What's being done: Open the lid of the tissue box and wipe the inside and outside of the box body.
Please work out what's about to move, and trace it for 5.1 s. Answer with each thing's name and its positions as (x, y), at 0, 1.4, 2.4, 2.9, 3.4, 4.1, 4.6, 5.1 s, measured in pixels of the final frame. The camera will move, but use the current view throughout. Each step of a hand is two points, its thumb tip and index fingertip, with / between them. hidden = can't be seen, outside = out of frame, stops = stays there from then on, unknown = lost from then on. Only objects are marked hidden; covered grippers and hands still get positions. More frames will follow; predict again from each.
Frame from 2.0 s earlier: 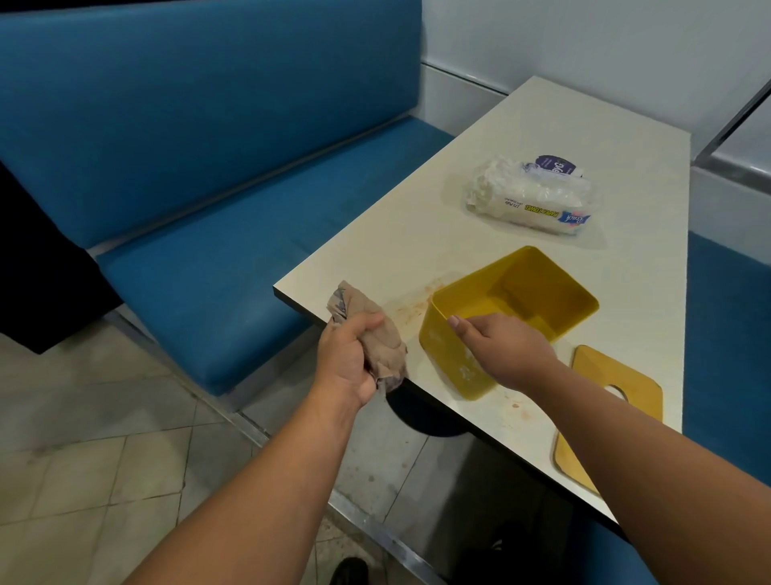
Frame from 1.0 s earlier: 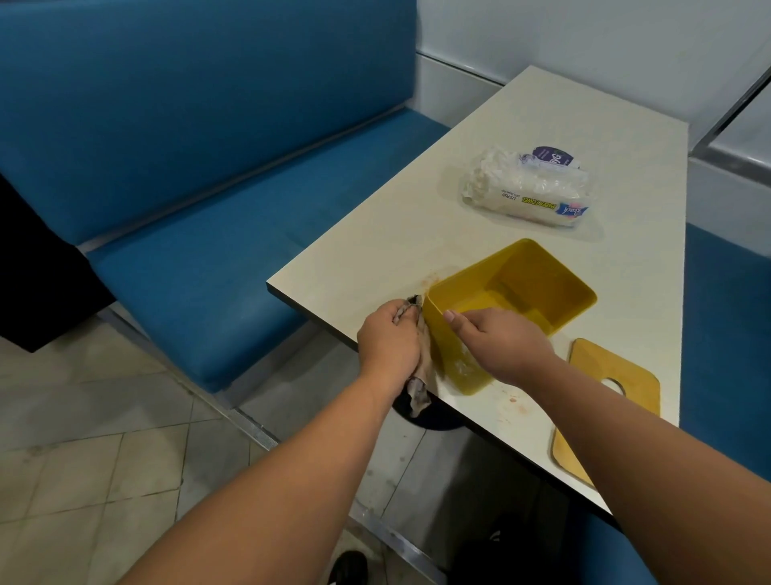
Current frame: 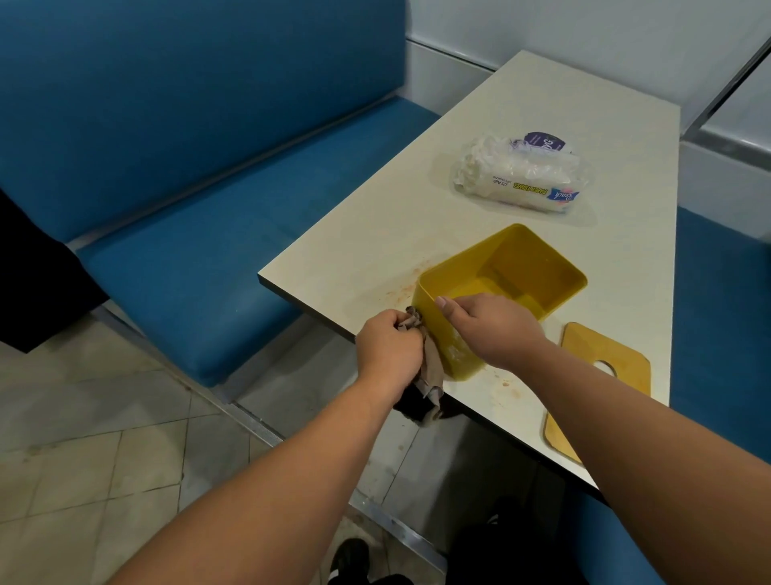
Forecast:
beige and black cleaning cloth: (426, 365) (458, 421) (450, 371) (476, 397) (461, 390) (454, 394) (474, 412) (456, 367)
left hand: (417, 323)/(420, 323) (451, 371)/(458, 376) (437, 319)/(436, 322) (463, 337)/(464, 341) (444, 341)/(443, 343) (437, 342)/(438, 344) (459, 362)/(461, 364) (432, 319)/(431, 327)
right hand: (436, 293)/(447, 316) (435, 293)/(445, 317) (431, 293)/(442, 319) (433, 295)/(444, 317) (433, 294)/(445, 315) (434, 294)/(437, 302) (432, 295)/(442, 315) (432, 294)/(440, 319)

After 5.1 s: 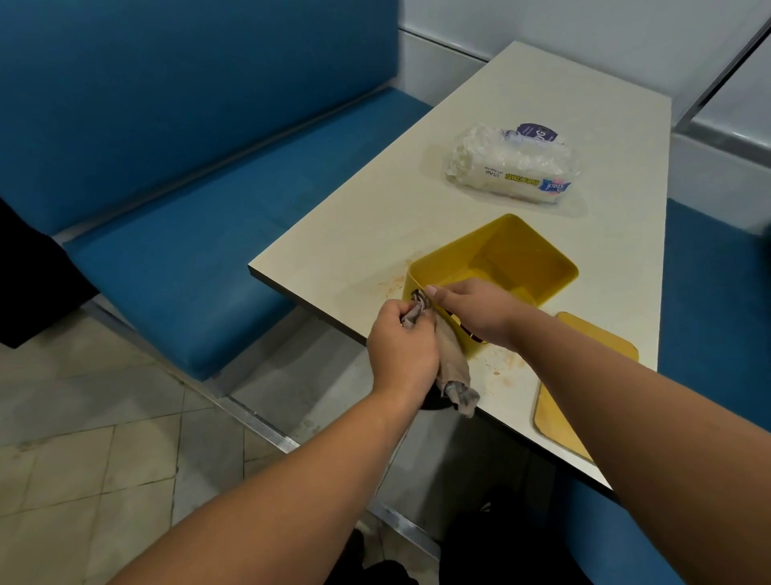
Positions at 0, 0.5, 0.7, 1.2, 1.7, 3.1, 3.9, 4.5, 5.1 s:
yellow plastic tissue box body: (488, 279) (488, 280) (487, 280) (488, 279) (490, 280) (491, 282) (475, 314) (473, 314) (486, 310)
beige and black cleaning cloth: (447, 356) (420, 357) (422, 345) (449, 381) (454, 353) (451, 338) (394, 362) (385, 326) (390, 323)
left hand: (424, 308)/(423, 317) (395, 311)/(399, 316) (401, 308)/(398, 304) (421, 340)/(425, 336) (427, 311)/(427, 299) (460, 276)/(466, 278) (387, 303)/(383, 304) (376, 281)/(381, 277) (383, 274)/(388, 270)
right hand: (423, 283)/(431, 309) (421, 284)/(438, 305) (421, 282)/(436, 305) (423, 284)/(432, 306) (424, 284)/(433, 317) (543, 257)/(531, 252) (425, 270)/(489, 221) (423, 256)/(487, 225) (417, 267)/(488, 237)

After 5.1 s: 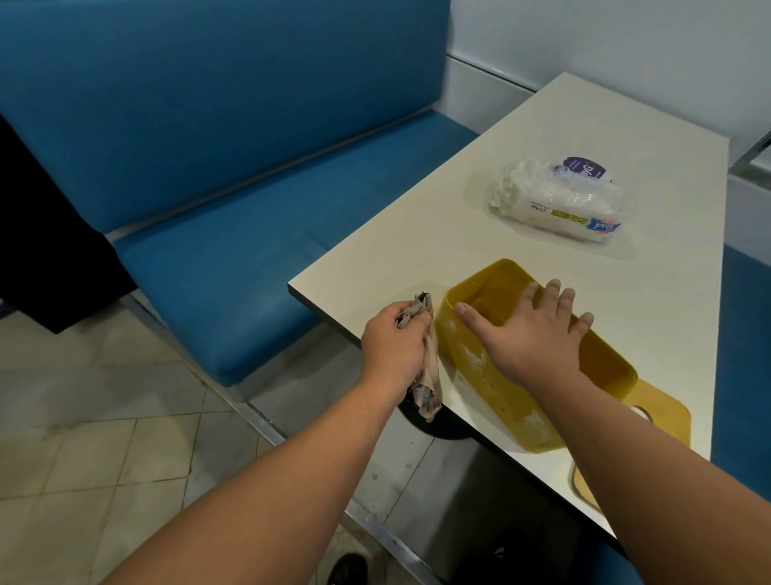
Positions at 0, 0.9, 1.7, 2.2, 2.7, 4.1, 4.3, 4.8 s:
beige and black cleaning cloth: (428, 359) (443, 344) (456, 370) (432, 350) (435, 367) (511, 509) (531, 534) (437, 414)
left hand: (424, 307)/(430, 305) (438, 295)/(438, 292) (443, 316)/(438, 316) (427, 312)/(433, 314) (416, 328)/(427, 331) (501, 438)/(508, 456) (519, 454)/(519, 455) (431, 358)/(445, 363)

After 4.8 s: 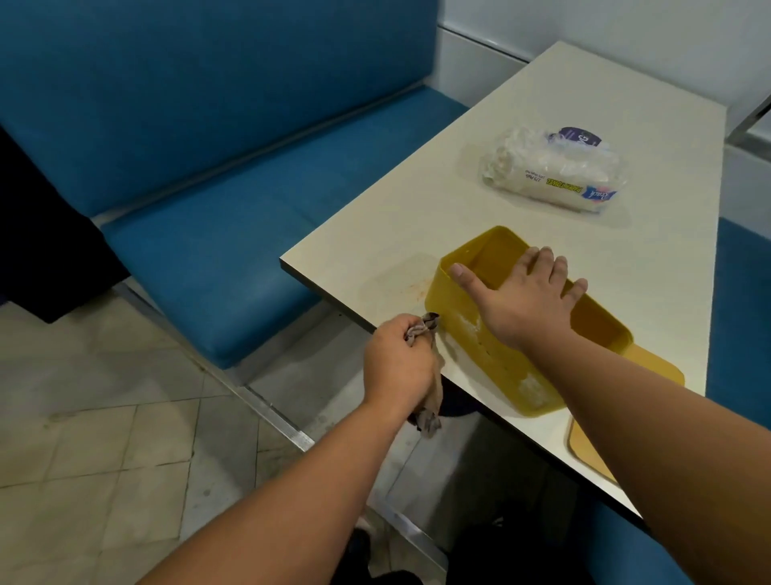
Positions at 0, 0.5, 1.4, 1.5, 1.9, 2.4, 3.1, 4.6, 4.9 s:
beige and black cleaning cloth: (432, 380) (445, 363) (440, 368) (447, 365) (442, 367) (447, 368) (456, 371) (479, 354) (472, 342)
left hand: (426, 326)/(439, 330) (441, 309)/(452, 302) (447, 310)/(452, 306) (453, 309)/(457, 304) (451, 312)/(456, 305) (456, 312)/(459, 307) (462, 316)/(466, 312) (467, 303)/(463, 304) (459, 297)/(456, 299)
right hand: (456, 269)/(536, 247) (455, 269)/(533, 244) (500, 312)/(565, 271) stops

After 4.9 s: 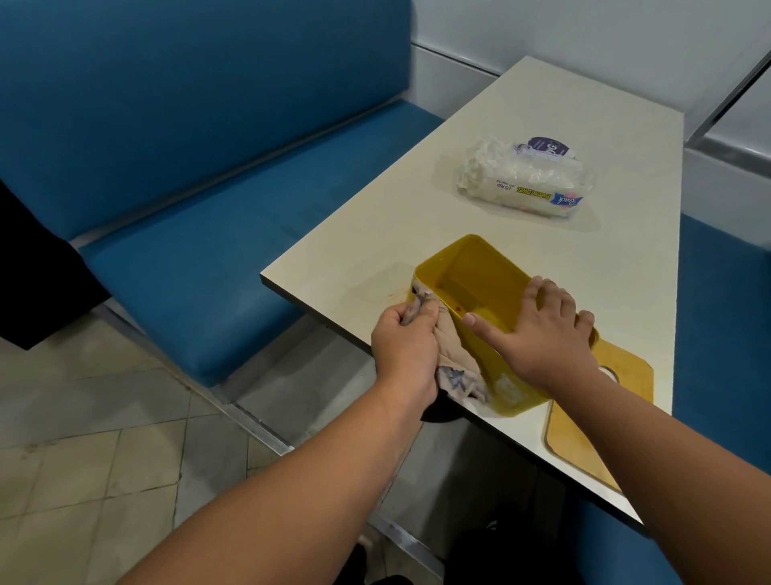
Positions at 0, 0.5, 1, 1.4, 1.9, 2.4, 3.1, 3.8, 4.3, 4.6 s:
beige and black cleaning cloth: (449, 347) (444, 369) (442, 360) (436, 329) (442, 374) (477, 450) (529, 465) (540, 461) (531, 465) (515, 422)
left hand: (435, 304)/(432, 307) (426, 328)/(423, 331) (420, 313)/(419, 318) (409, 286)/(407, 294) (447, 339)/(422, 329) (480, 409)/(479, 400) (532, 402)/(526, 393) (537, 398)/(532, 392) (536, 420)/(538, 422) (520, 424)/(519, 417)

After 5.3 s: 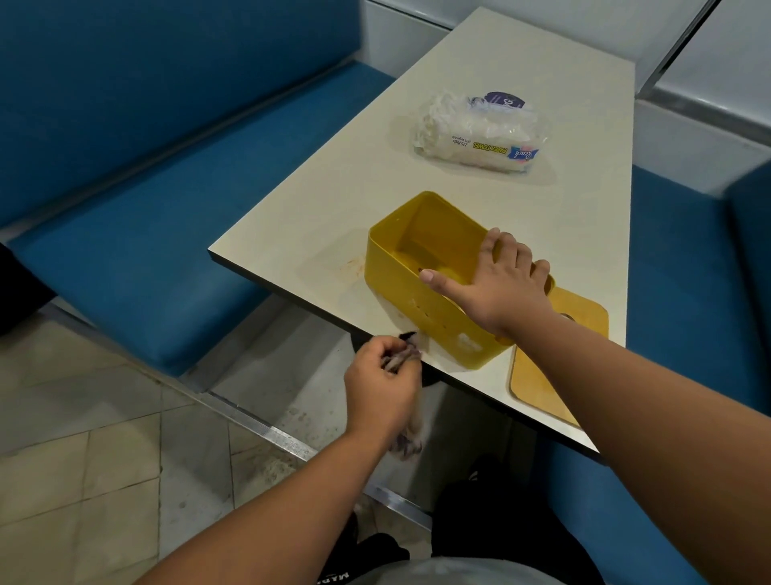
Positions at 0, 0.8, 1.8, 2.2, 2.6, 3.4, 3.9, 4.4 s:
beige and black cleaning cloth: (412, 398) (423, 359) (431, 366) (437, 365) (434, 368) (391, 339) (417, 365) (445, 394)
left hand: (414, 352)/(412, 345) (397, 308)/(404, 307) (417, 318)/(418, 312) (426, 316)/(424, 309) (426, 310)/(424, 307) (374, 286)/(372, 293) (407, 315)/(413, 313) (435, 336)/(437, 339)

